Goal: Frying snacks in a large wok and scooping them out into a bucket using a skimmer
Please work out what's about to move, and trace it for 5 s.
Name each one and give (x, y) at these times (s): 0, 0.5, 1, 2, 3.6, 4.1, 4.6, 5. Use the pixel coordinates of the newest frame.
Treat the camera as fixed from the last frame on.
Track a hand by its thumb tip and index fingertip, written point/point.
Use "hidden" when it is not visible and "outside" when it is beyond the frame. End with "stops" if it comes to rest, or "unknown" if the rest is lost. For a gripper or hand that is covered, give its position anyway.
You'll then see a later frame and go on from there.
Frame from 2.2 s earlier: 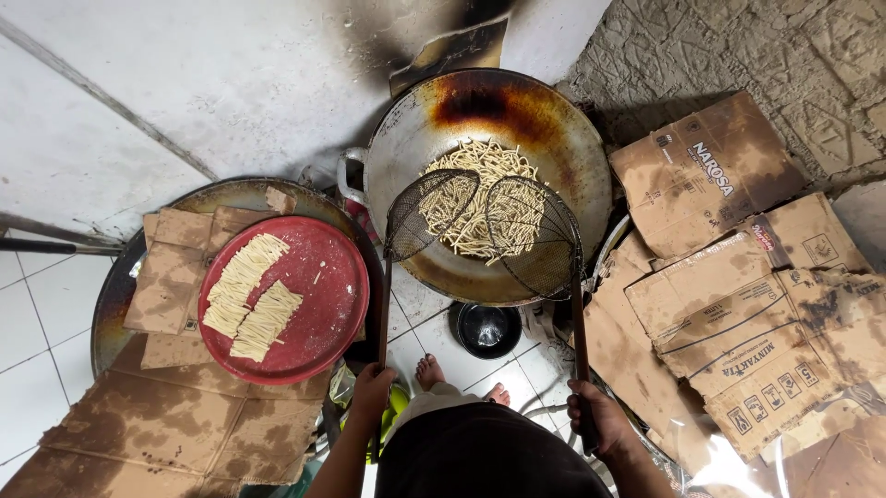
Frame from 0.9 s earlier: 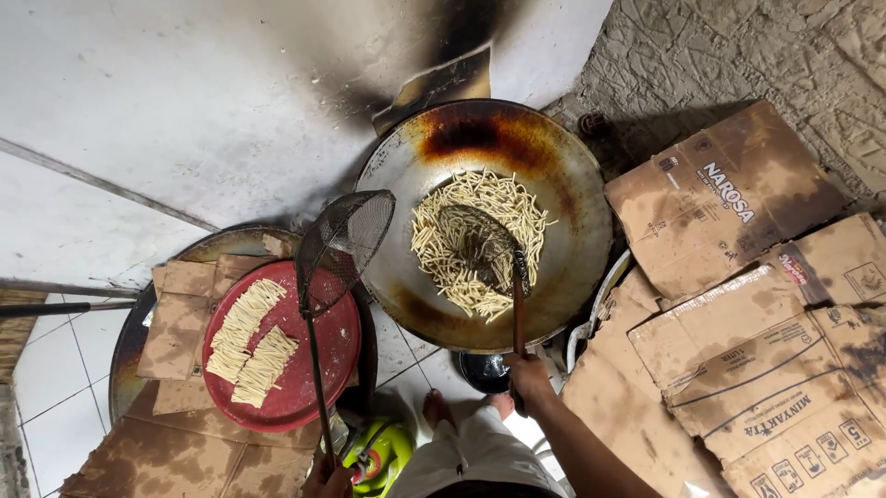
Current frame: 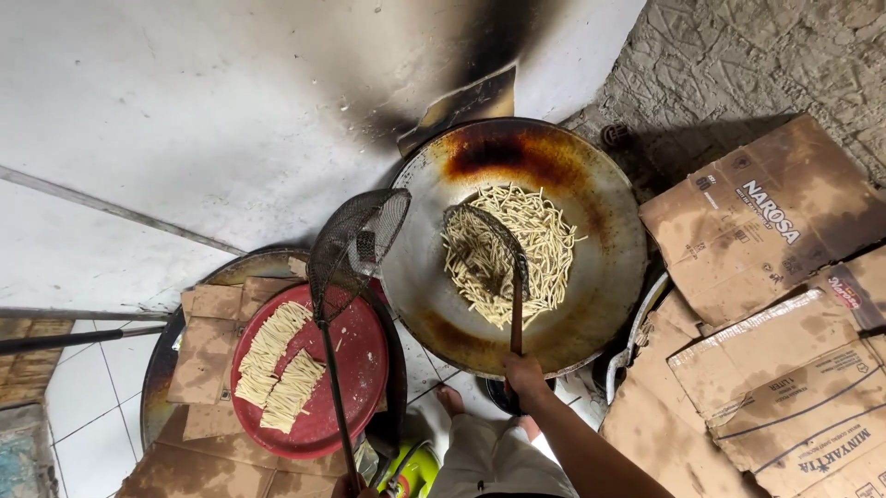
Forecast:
wire skimmer with thin dark handle: hidden hidden (352, 270) (364, 263) (364, 269) (367, 263) (371, 255) (394, 223)
wire skimmer with brown wooden handle: (498, 263) (503, 226) (525, 259) (518, 271) (525, 236) (496, 203) (528, 225) (573, 249)
right hand: (504, 362)/(510, 372) (511, 321)/(518, 322) (539, 394)/(544, 384) (548, 381)/(552, 388) (548, 346)/(560, 342) (515, 310)/(531, 300) (567, 380)/(576, 358) (612, 440)/(629, 434)

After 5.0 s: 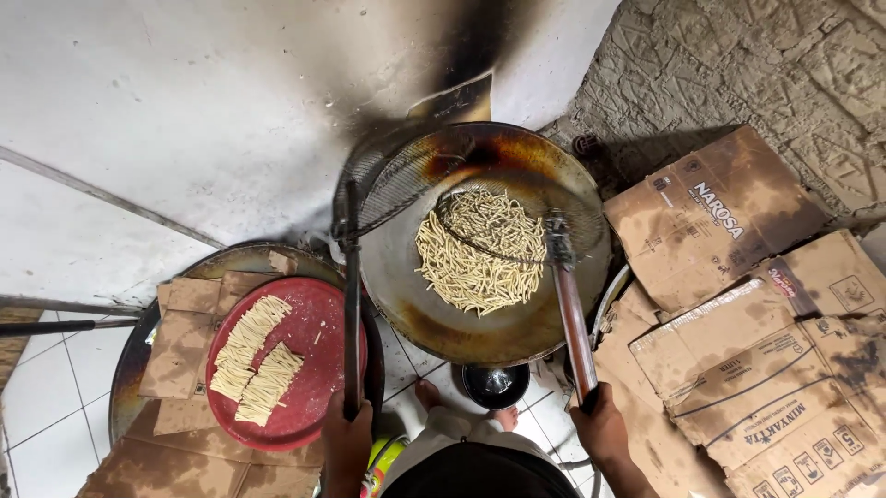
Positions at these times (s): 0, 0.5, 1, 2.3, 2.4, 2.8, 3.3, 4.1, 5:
wire skimmer with thin dark handle: (374, 205) (397, 268) (395, 285) (391, 280) (387, 282) (380, 276) (375, 270) stops
wire skimmer with brown wooden handle: (540, 235) (531, 301) (517, 312) (545, 311) (543, 314) (537, 317) (555, 317) (550, 310) (555, 308)
left hand: (365, 404)/(364, 398) (380, 449)/(376, 442) (390, 467)/(384, 457) (364, 451)/(364, 447) (363, 448)/(363, 446) (335, 443)/(337, 442) (329, 431)/(329, 431) (346, 428)/(348, 427) (354, 422)/(355, 420)
right hand: (574, 410)/(590, 403) (581, 452)/(586, 432) (569, 434)/(570, 412) (592, 489)/(586, 463) outside/(584, 470) outside/(557, 479) outside/(556, 483) (571, 477)/(563, 466) (577, 467)/(572, 459)

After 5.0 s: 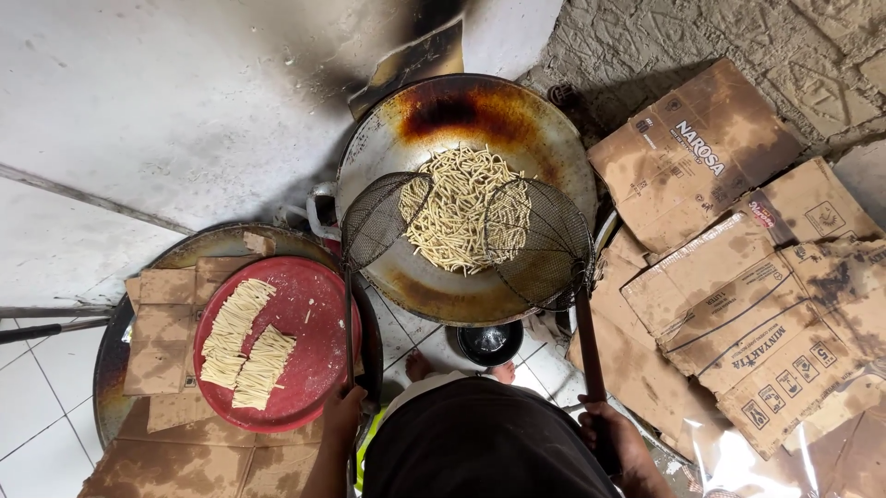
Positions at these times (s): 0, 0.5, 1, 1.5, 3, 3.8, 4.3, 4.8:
wire skimmer with brown wooden handle: (554, 257) (555, 256) (556, 256) (553, 254) (544, 256) (538, 256) (529, 259) (524, 259)
left hand: (363, 392)/(364, 390) (363, 389)/(364, 388) (364, 383)/(364, 388) (361, 386)/(358, 389) (360, 388)/(357, 392) (360, 388)/(353, 394) (354, 389)/(348, 395) (341, 392)/(329, 400)
right hand: (588, 407)/(581, 400) (584, 387)/(582, 392) (582, 379)/(577, 383) (576, 380)/(574, 382) (570, 378)/(573, 384) (564, 376)/(569, 384) (553, 382)/(558, 390) (536, 379)/(540, 385)

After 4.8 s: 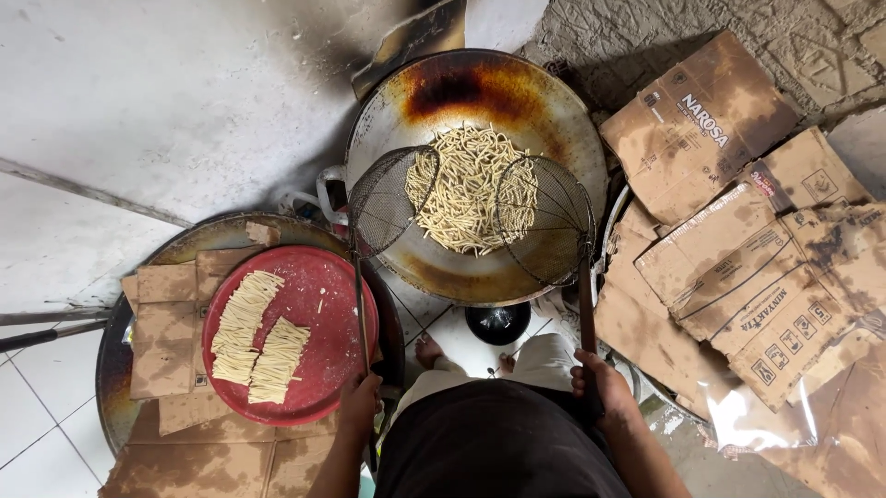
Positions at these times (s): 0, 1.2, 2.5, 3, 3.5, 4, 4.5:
wire skimmer with thin dark handle: (378, 216) (382, 213) hidden hidden (335, 175) (323, 168) (327, 170)
wire skimmer with brown wooden handle: (558, 235) (573, 196) (571, 138) (483, 191) (466, 182) (461, 182) (483, 178)
right hand: (577, 352)/(580, 357) (578, 314)/(579, 319) (579, 236)/(589, 233) (495, 278)/(500, 285) (487, 303)/(491, 283) (514, 318)/(516, 289) (537, 306)/(533, 276)

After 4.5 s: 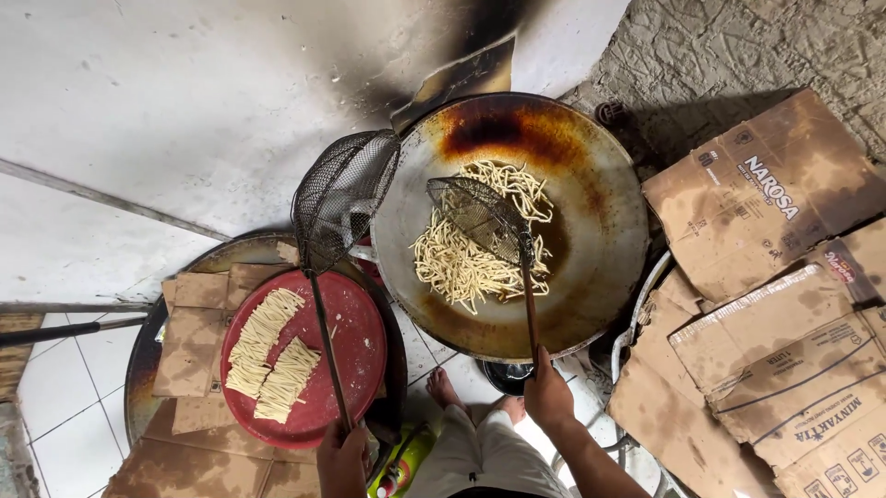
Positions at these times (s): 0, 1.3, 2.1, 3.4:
wire skimmer with thin dark handle: (335, 219) (353, 226) (365, 222) (349, 235)
wire skimmer with brown wooden handle: (498, 235) (536, 234) (524, 179) (478, 230)
left hand: (365, 433)/(358, 439) (372, 445)/(368, 448) (380, 439)/(375, 444) (366, 457)/(368, 450)
right hand: (539, 381)/(542, 346) (580, 371)/(580, 327) (563, 294)/(563, 260) (505, 342)/(510, 304)

